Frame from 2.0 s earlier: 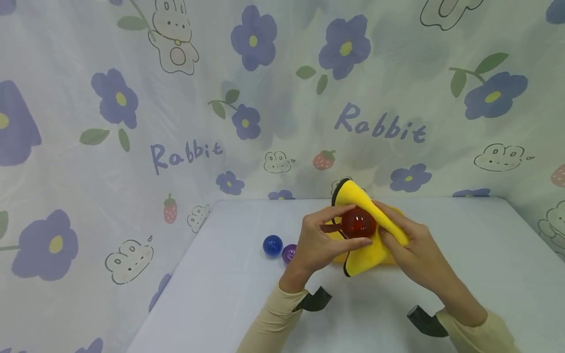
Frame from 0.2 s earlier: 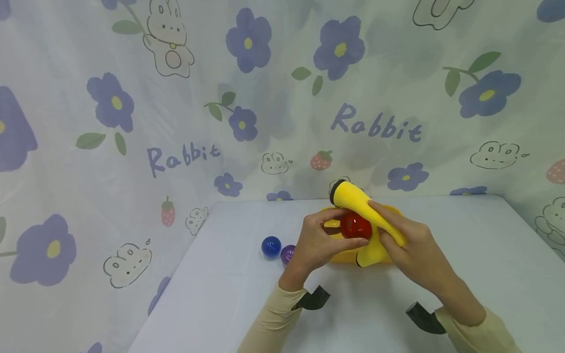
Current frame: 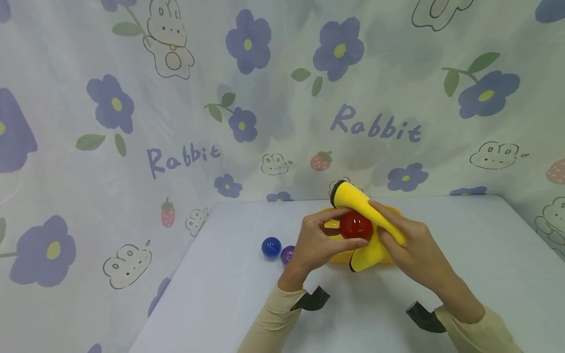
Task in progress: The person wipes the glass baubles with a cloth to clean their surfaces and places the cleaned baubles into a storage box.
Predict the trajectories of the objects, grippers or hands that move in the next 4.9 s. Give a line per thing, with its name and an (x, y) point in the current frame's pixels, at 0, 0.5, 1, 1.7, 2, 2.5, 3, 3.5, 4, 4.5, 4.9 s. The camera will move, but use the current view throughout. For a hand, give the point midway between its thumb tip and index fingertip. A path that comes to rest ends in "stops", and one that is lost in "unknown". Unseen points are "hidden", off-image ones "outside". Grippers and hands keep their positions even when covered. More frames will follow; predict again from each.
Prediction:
red glass ball: (356, 227) (351, 219) (346, 215) (347, 218) (354, 225) (359, 229) (357, 225) (353, 218) (348, 218) (353, 224) (360, 229)
yellow cloth with black trim: (373, 221) (369, 231) (367, 231) (368, 223) (367, 215) (372, 214) (374, 220) (371, 229) (371, 226) (371, 219) (374, 215)
left hand: (353, 226) (346, 216) (340, 209) (344, 217) (351, 226) (355, 229) (352, 226) (348, 217) (347, 216) (352, 222) (358, 226)

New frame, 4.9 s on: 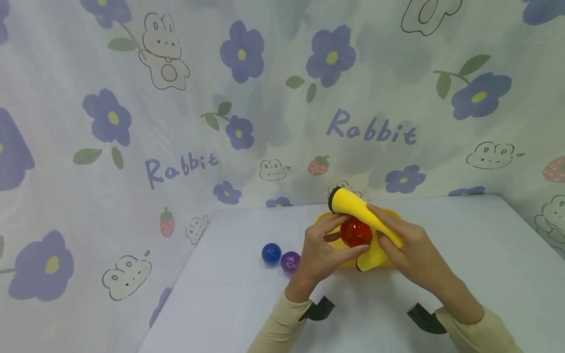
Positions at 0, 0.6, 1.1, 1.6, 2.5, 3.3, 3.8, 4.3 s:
red glass ball: (356, 233) (350, 227) (346, 225) (348, 229) (356, 233) (351, 228) stops
yellow cloth with black trim: (369, 220) (365, 243) (362, 243) (367, 233) (368, 247) (370, 239) (375, 235) (384, 224)
left hand: (354, 231) (346, 225) (341, 220) (347, 228) (351, 233) (345, 226) (346, 230) (342, 228)
right hand: (365, 223) (356, 225) (358, 229) (363, 228) (360, 226) (365, 225) (372, 220) (391, 206)

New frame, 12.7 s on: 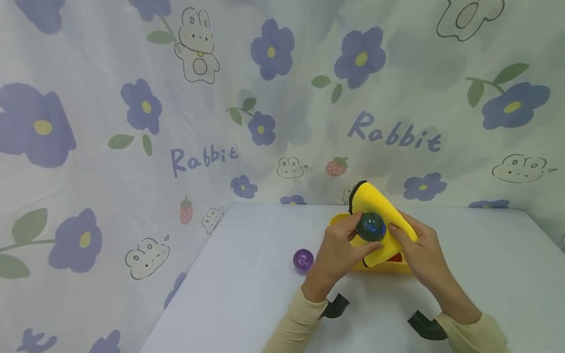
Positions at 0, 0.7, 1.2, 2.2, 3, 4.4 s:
blue glass ball: (371, 227) (358, 225) (365, 235) (362, 224) (358, 225) (366, 228)
yellow cloth with black trim: (385, 218) (370, 216) (367, 221) (375, 243) (378, 228) (374, 248)
left hand: (367, 230) (356, 225) (364, 238) (359, 226) (355, 227) (363, 230)
right hand: (382, 219) (368, 225) (368, 227) (372, 229) (377, 228) (372, 232)

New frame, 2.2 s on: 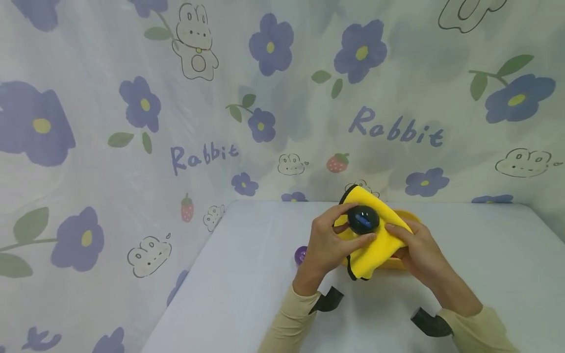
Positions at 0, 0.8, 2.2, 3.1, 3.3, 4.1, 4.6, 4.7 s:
blue glass ball: (363, 221) (359, 222) (367, 225) (358, 220) (359, 225) (373, 235) (362, 223) (362, 223)
yellow cloth with black trim: (376, 239) (379, 225) (375, 245) (381, 231) (377, 222) (385, 222) (373, 244) (373, 244)
left hand: (360, 223) (356, 224) (364, 227) (354, 221) (357, 225) (370, 239) (358, 224) (357, 222)

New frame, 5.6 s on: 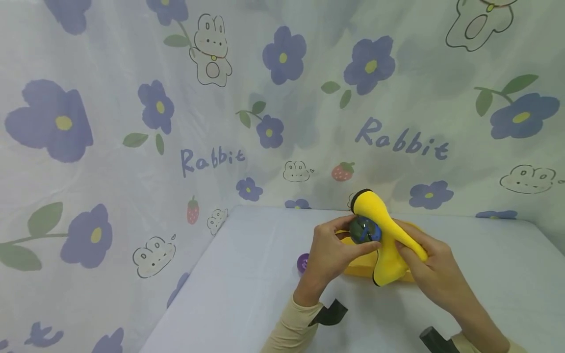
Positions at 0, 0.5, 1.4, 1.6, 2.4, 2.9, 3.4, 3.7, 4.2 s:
blue glass ball: (365, 230) (373, 243) (371, 231) (370, 228) (365, 226) (371, 238) (377, 239) (375, 233) (366, 225)
yellow cloth with black trim: (388, 236) (384, 229) (379, 255) (380, 255) (390, 240) (384, 228) (389, 229) (387, 250) (381, 248)
left hand: (364, 232) (374, 245) (369, 233) (368, 229) (362, 228) (372, 240) (375, 243) (373, 235) (362, 224)

